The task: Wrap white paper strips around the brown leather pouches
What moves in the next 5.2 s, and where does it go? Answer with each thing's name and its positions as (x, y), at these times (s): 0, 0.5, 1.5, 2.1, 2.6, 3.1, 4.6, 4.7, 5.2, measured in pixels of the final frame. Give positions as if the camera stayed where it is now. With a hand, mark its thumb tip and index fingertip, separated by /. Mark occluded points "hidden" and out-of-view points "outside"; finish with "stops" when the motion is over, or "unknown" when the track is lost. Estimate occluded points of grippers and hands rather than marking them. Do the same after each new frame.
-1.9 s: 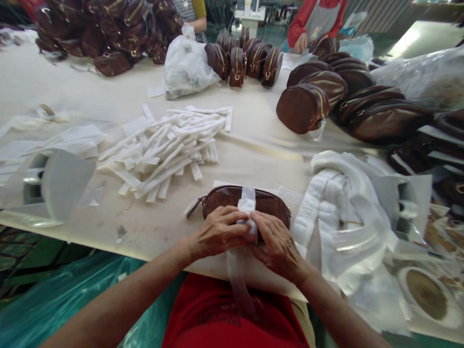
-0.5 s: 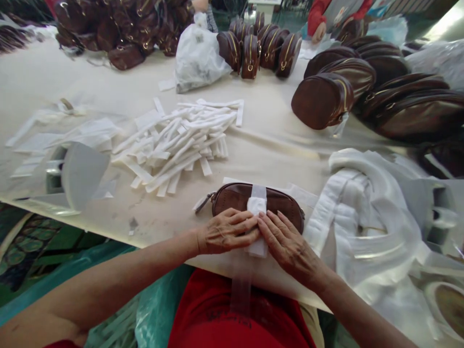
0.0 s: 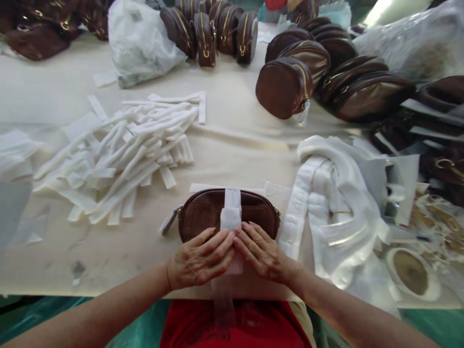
folded white wrapping strip: (231, 220) (234, 220) (231, 224) (228, 231) (226, 231) (231, 219) (226, 216) (226, 220) (230, 219)
left hand: (223, 260)/(234, 253) (214, 250)/(235, 248) (221, 256)/(235, 250) (217, 250)/(231, 243) (212, 242)/(218, 222) (223, 242)/(222, 228) (216, 232)/(221, 234) (219, 232)/(221, 233) (222, 234)/(224, 235)
right hand: (249, 254)/(235, 241) (247, 249)/(233, 234) (245, 251)/(230, 239) (248, 245)/(235, 228) (245, 241)/(236, 215) (239, 238)/(237, 236) (241, 238)/(228, 234) stops

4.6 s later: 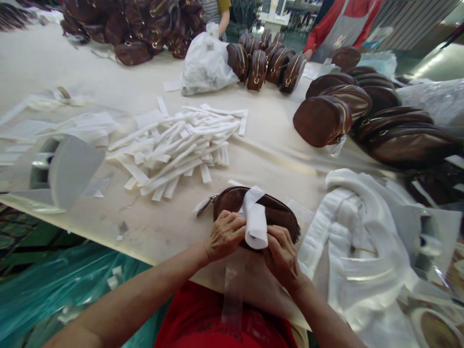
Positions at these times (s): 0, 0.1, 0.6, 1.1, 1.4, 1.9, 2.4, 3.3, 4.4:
folded white wrapping strip: (254, 218) (253, 222) (255, 223) (253, 222) (252, 222) (252, 219) (253, 218) (251, 230) (251, 232)
left hand: (244, 230)/(246, 233) (245, 231)/(245, 233) (244, 235)/(246, 236) (243, 235)/(246, 236) (243, 235)/(250, 235) (241, 234)/(248, 232) (241, 236)/(246, 236) (243, 241)/(251, 237) (242, 240)/(252, 237)
right hand: (265, 241)/(255, 234) (265, 241)/(254, 234) (262, 243)/(251, 235) (262, 240)/(252, 234) (259, 240)/(253, 235) (260, 242)/(253, 239) (261, 186)/(254, 185) (258, 224)/(246, 224) (261, 254)/(247, 231)

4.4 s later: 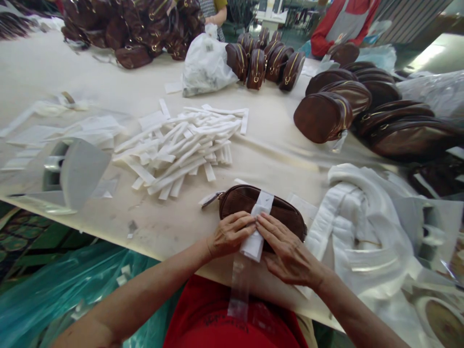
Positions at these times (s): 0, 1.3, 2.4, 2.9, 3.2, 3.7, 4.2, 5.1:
brown leather pouch: (262, 217) (263, 213) hidden (269, 209) (277, 212) (272, 209) stops
folded white wrapping strip: (257, 225) (263, 213) hidden (271, 210) (274, 217) (270, 213) (273, 214) (271, 209)
long flat white strip: hidden hidden outside outside outside (303, 248) (293, 239) (273, 234)
right hand: (268, 246)/(254, 224) (266, 238)/(256, 224) (385, 340)/(383, 339) unknown

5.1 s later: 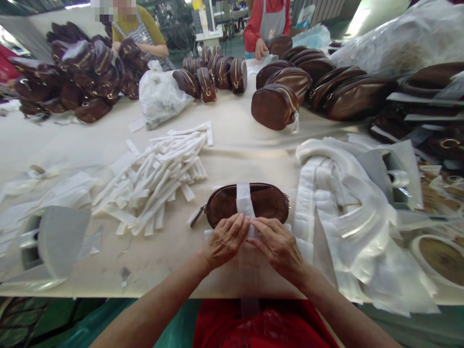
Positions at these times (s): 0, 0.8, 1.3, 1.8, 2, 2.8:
right hand: (255, 240)/(250, 224) (262, 236)/(250, 225) (259, 288)/(241, 283) (264, 244)/(254, 230) (255, 227)/(246, 214) (252, 231)/(244, 232)

